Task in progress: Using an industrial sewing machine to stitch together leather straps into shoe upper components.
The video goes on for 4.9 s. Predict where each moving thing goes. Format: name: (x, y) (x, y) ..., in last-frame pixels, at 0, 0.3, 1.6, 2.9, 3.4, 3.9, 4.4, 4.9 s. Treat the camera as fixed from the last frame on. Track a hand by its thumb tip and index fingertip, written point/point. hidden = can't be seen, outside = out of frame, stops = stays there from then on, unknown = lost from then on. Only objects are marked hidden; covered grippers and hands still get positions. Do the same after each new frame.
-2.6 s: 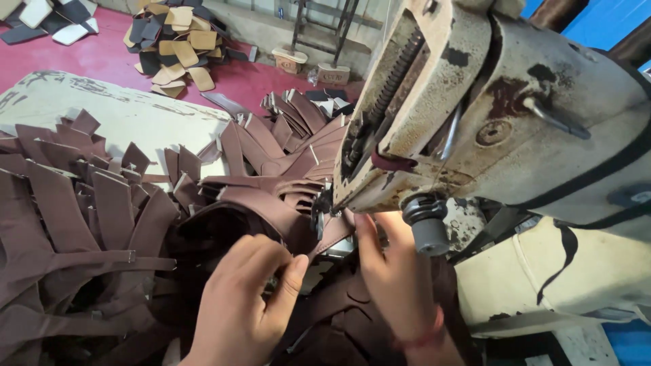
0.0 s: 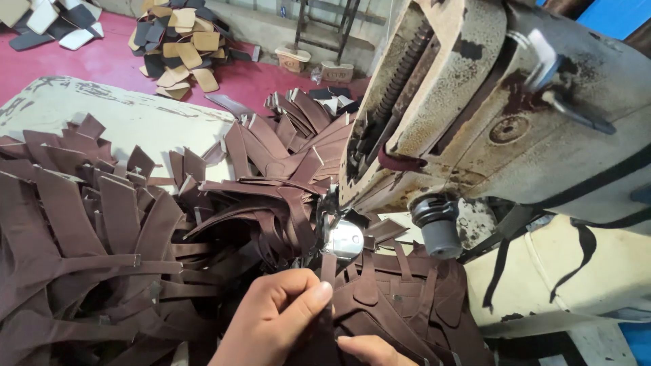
brown leather strap upper: (321, 330) (318, 327) (322, 269) (322, 262) (312, 240) (291, 227) (285, 221) (288, 199)
left hand: (324, 293)/(314, 320) (319, 277)/(317, 303) (305, 252)/(319, 218) (300, 246)/(290, 210) (283, 250)/(267, 253) (301, 281)/(283, 296) (312, 280)/(302, 286) (303, 296)/(305, 277)

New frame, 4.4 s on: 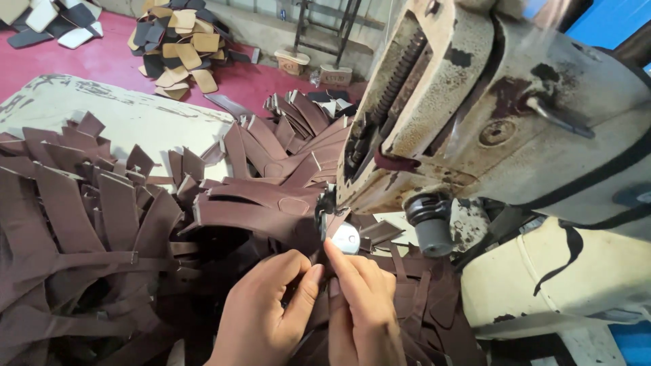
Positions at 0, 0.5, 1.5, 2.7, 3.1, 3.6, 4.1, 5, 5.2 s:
brown leather strap upper: (290, 216) (293, 195) (277, 195) hidden hidden hidden hidden hidden hidden
brown leather strap upper: hidden hidden (358, 339) (327, 302) (326, 276) (324, 257) (324, 246) (325, 257) (324, 253)
left hand: (316, 273)/(306, 279) (307, 289)/(309, 270) (342, 332)/(333, 293) (308, 290)/(309, 271) (306, 262)/(311, 231) (308, 244)/(330, 224) (308, 231)/(323, 225) (296, 229)/(286, 208) (287, 230)/(275, 231)
right hand: (341, 286)/(333, 243) (340, 295)/(335, 254) (374, 343)/(381, 329) (339, 346)/(355, 302) (330, 330)/(350, 277) (329, 301)/(347, 254) (335, 276)/(346, 235) (357, 299)/(352, 258) (361, 288)/(347, 251)

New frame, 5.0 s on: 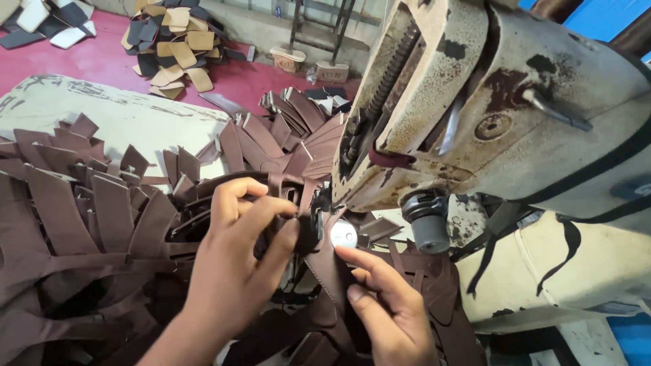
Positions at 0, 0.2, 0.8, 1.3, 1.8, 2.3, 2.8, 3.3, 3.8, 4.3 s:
brown leather strap upper: (320, 254) (320, 250) (298, 236) (291, 225) (290, 202) (277, 195) (267, 188) (267, 188) hidden hidden
brown leather strap upper: hidden hidden hidden hidden hidden (325, 317) (335, 336) (314, 328) (308, 317) (321, 295)
left hand: (290, 226)/(280, 205) (281, 228)/(270, 229) (284, 264)/(268, 271) (313, 273)/(297, 283) (304, 310)/(302, 278) (295, 298)/(295, 257) (316, 318)/(312, 293) (318, 270)/(320, 294) (307, 279)/(299, 292) (305, 288)/(301, 259)
right hand: (354, 295)/(348, 254) (357, 284)/(343, 247) (364, 229)/(346, 217) (333, 273)/(330, 242) (332, 283)/(325, 243) (339, 343)/(353, 295) (355, 348)/(366, 331) (351, 349)/(349, 327) (347, 353)/(346, 324) (333, 343)/(351, 295)

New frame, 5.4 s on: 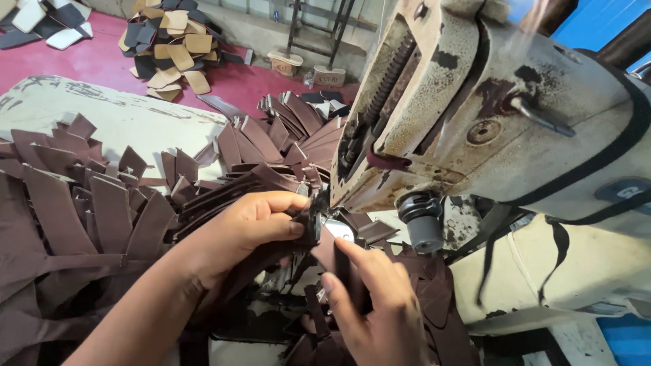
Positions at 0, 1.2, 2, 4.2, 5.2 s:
brown leather strap upper: (319, 244) (317, 250) (290, 230) (263, 190) hidden
brown leather strap upper: hidden hidden hidden (308, 332) (313, 282)
left hand: (304, 228)/(322, 226) (288, 226)/(280, 218) (291, 290)/(274, 283) (312, 280)/(313, 302) (291, 269)/(294, 243)
right hand: (331, 279)/(343, 238) (363, 287)/(349, 253) (357, 224)/(353, 217) (348, 365)/(353, 344) (318, 329)/(342, 285)

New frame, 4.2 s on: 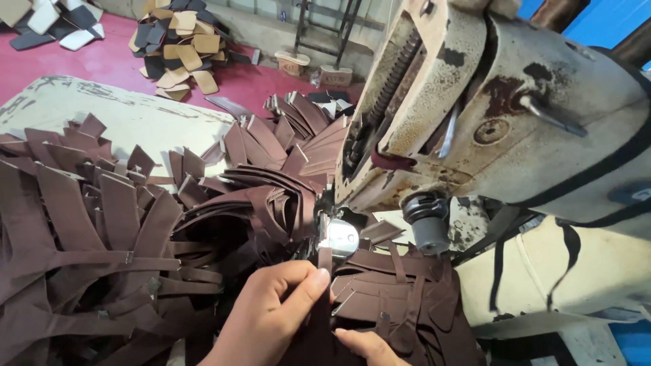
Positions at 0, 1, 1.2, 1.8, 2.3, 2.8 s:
brown leather strap upper: (317, 330) (324, 281) (323, 268) (323, 249) (311, 241) (322, 257)
left hand: (323, 279)/(324, 301) (303, 267)/(305, 242) (300, 257)/(302, 227) (309, 228)/(322, 230) (305, 241)/(308, 216) (293, 232)/(283, 209)
right hand: (356, 365)/(361, 343) (328, 328)/(353, 285) (325, 316)/(348, 276) (328, 287)/(345, 247) (324, 297)/(337, 260) (353, 298)/(344, 261)

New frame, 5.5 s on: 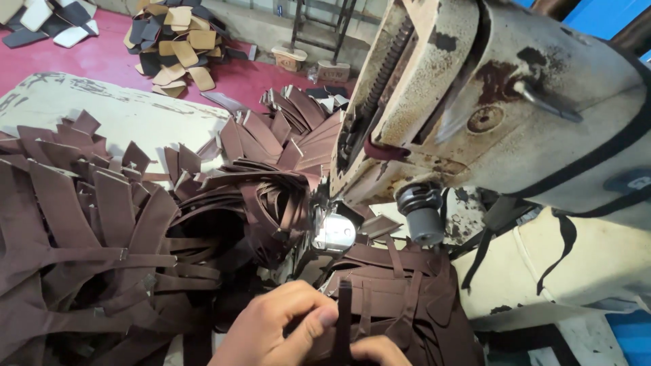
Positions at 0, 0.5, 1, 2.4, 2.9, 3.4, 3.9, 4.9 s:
brown leather strap upper: (336, 346) (303, 317) (318, 303) (307, 244) (312, 265) (316, 247) (291, 229) (289, 207)
left hand: (325, 311)/(323, 310) (309, 257)/(317, 273) (299, 296)/(299, 273) (297, 239)/(305, 220) (290, 246)/(282, 224) (280, 236)/(267, 234) (296, 268)/(279, 274) (298, 303)/(299, 279)

